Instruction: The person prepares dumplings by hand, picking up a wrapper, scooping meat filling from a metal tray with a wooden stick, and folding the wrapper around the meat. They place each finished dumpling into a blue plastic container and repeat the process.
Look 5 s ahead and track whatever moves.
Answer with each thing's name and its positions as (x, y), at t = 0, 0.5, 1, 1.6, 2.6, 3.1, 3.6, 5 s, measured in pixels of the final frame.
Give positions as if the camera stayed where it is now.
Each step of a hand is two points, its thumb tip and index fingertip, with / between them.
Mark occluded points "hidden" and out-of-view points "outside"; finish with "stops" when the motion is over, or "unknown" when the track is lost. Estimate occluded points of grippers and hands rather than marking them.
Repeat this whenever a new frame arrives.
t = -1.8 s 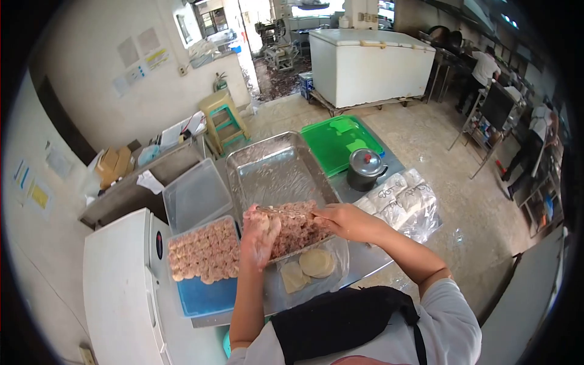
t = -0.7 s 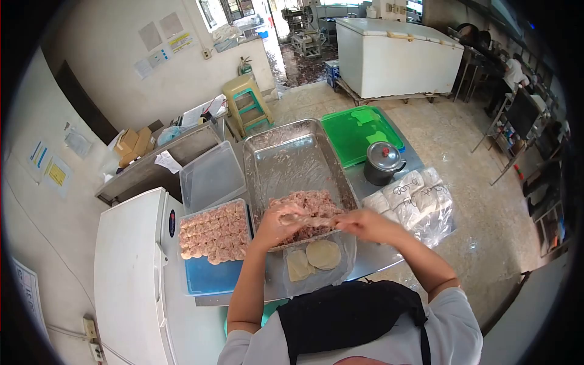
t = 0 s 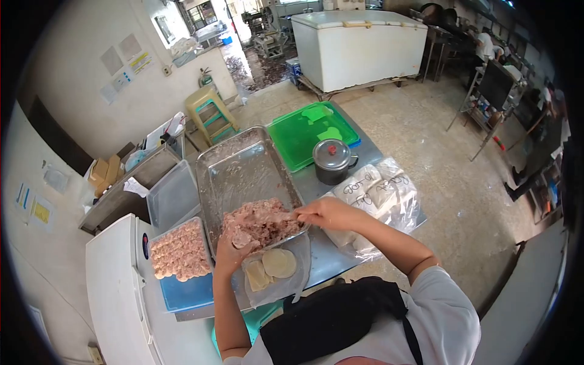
wooden stick: (284, 216) (263, 242) (225, 265) (220, 258) (287, 230) (290, 225) (251, 233) (246, 229)
meat dumpling in round wrapper: (241, 240) (218, 255) (163, 269) (173, 280) hidden hidden hidden hidden
meat dumpling in round wrapper: hidden hidden hidden hidden hidden (284, 255) (257, 253) (221, 232)
left hand: (254, 242)/(242, 224) (232, 262)/(224, 249) (174, 279)/(168, 270) (178, 284)/(163, 271) (275, 266)/(272, 260) (285, 250)/(283, 248) (248, 251)/(251, 249) (202, 230)/(215, 216)
right hand: (302, 221)/(296, 217) (272, 255)/(271, 244) (237, 277)/(236, 268) (231, 272)/(235, 265) (300, 231)/(307, 229) (302, 225)/(309, 222) (264, 249)/(267, 247) (269, 242)/(268, 232)

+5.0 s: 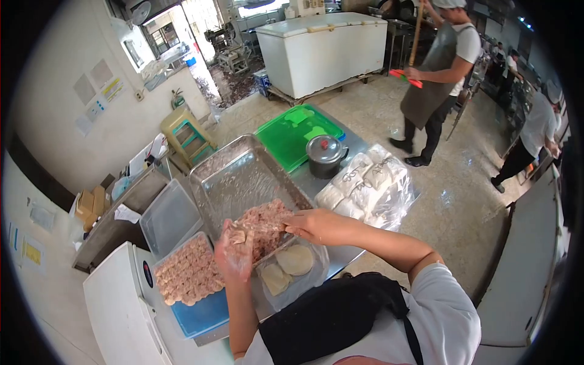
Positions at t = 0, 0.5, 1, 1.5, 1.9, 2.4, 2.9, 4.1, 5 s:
wooden stick: (266, 225) (277, 229) (299, 210) (273, 237) (234, 275) (261, 267) (268, 249) (280, 232) (245, 232)
meat dumpling in round wrapper: (238, 235) (251, 244) (250, 240) (244, 247) (211, 277) (174, 309) hidden hidden hidden
meat dumpling in round wrapper: hidden hidden hidden hidden hidden hidden hidden (261, 274) (225, 235)
left hand: (219, 236)/(227, 222) (268, 245)/(260, 235) (262, 239)/(249, 232) (262, 252)/(249, 245) (227, 284)/(213, 271) (183, 312)/(162, 305) (187, 309)/(166, 298) (253, 275)/(250, 272) (199, 239)/(219, 223)
right hand: (292, 232)/(288, 225) (300, 226)/(293, 224) (307, 206)/(304, 203) (297, 228)/(290, 222) (259, 272)/(254, 263) (283, 277)/(282, 272) (292, 254)/(296, 248) (287, 227)/(293, 223) (263, 236)/(261, 230)

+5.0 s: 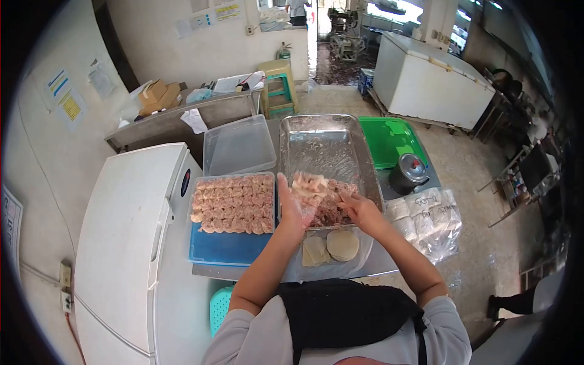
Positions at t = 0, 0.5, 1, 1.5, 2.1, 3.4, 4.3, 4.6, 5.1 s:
wooden stick: (328, 194) (345, 195) (377, 201) (354, 202) (344, 213) (297, 224) (368, 207) (365, 214) (375, 213)
meat dumpling in round wrapper: (308, 187) (311, 193) (341, 199) (325, 203) (306, 210) (193, 224) hidden hidden hidden
left hand: (284, 176)/(308, 173) (287, 173)/(315, 175) (353, 208)/(344, 178) (338, 210)/(325, 198) (321, 216)/(312, 199) (196, 235)/(188, 218) (204, 233)/(200, 217) (299, 244)/(298, 230) (331, 252)/(327, 244)
right hand: (344, 207)/(343, 200) (373, 209)/(367, 196) (398, 209)/(389, 201) (377, 209)/(372, 203) (369, 219)/(365, 210) (311, 242)/(313, 235) (383, 206)/(386, 207) (378, 220)/(381, 221) (388, 215)/(388, 216)

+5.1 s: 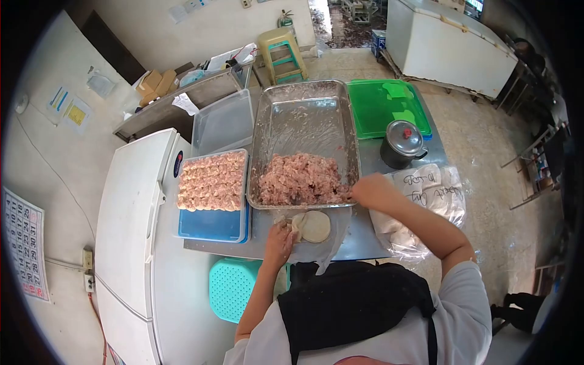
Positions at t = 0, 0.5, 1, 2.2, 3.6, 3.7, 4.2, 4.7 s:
wooden stick: (346, 193) (345, 190) (313, 180) (308, 186) (335, 181) (304, 198) (251, 198) (265, 207)
meat dumpling in round wrapper: hidden (322, 223) (302, 207) (278, 179) (278, 190) (278, 195) (207, 207) (233, 220)
left hand: (297, 233)/(294, 224) (324, 219)/(322, 215) (297, 208)/(298, 199) (241, 170)/(272, 157) (291, 198)/(284, 175) (288, 208)/(286, 182) (213, 222)/(209, 201) (232, 227)/(225, 207)
right hand: (361, 197)/(363, 197) (358, 192)/(362, 191) (328, 187)/(326, 192) (331, 195)/(324, 183) (354, 190)/(349, 182) (335, 204)/(329, 195) (263, 210)/(262, 197) (269, 227)/(275, 220)

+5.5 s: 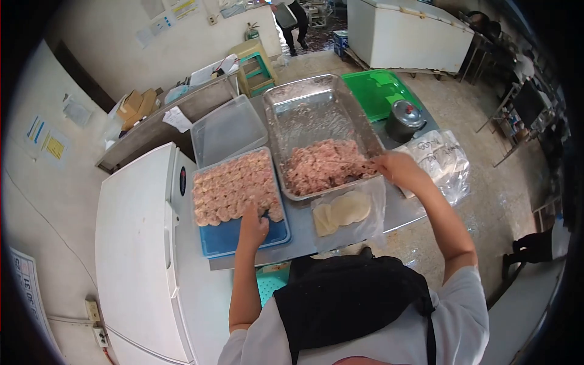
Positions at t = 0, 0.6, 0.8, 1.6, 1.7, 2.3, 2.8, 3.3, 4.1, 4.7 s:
wooden stick: (363, 165) (379, 147) (381, 162) (364, 157) (356, 166) (354, 171) (354, 171) (348, 166) (351, 161) (369, 135)
meat dumpling in round wrapper: hidden hidden hidden (345, 202) (343, 205) (334, 200) (344, 201) (343, 191) (311, 169) (323, 151)
left hand: (262, 216)/(258, 195) (377, 196)/(376, 188) (381, 188)/(380, 181) (351, 214)/(344, 205) (343, 213)/(338, 207) (331, 201)/(331, 194) (335, 193)/(337, 192) (329, 184)/(334, 180) (285, 160)/(306, 145) (320, 149)/(313, 136)
right hand: (376, 167)/(376, 164) (390, 147)/(390, 147) (394, 161)/(396, 161) (374, 160)/(379, 159) (364, 173)/(369, 171) (366, 169)/(372, 169) (365, 170)/(370, 171) (355, 182)/(357, 181) (381, 168)/(373, 161) (391, 139)/(382, 132)

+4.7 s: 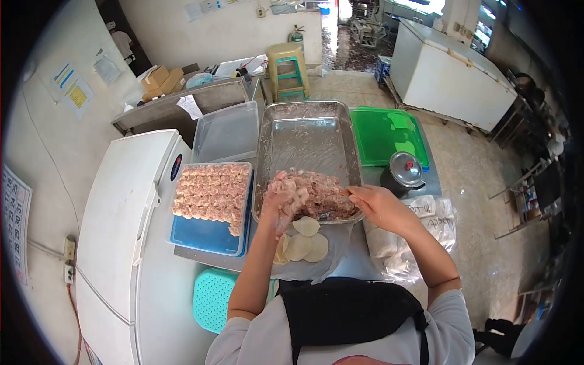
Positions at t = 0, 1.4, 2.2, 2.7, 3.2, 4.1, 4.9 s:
wooden stick: (332, 191) (312, 207) (272, 208) (279, 212) (322, 201) (339, 195) (316, 217)
meat dumpling in round wrapper: (286, 190) (277, 199) (212, 228) (230, 227) stops
round dumpling wrapper: (306, 226) (306, 226) (306, 226) (306, 226) (309, 227) (289, 214) (269, 193)
left hand: (280, 188)/(285, 171) (289, 215)/(284, 189) (213, 237)/(206, 218) (227, 236)/(221, 213) (294, 239)/(298, 224) (287, 210)/(285, 204) (261, 188)/(265, 183)
right hand: (353, 201)/(349, 190) (343, 213)/(336, 203) (287, 231)/(290, 223) (288, 240)/(291, 233) (339, 228)/(337, 220) (352, 201)/(353, 201) (326, 220)/(333, 222)

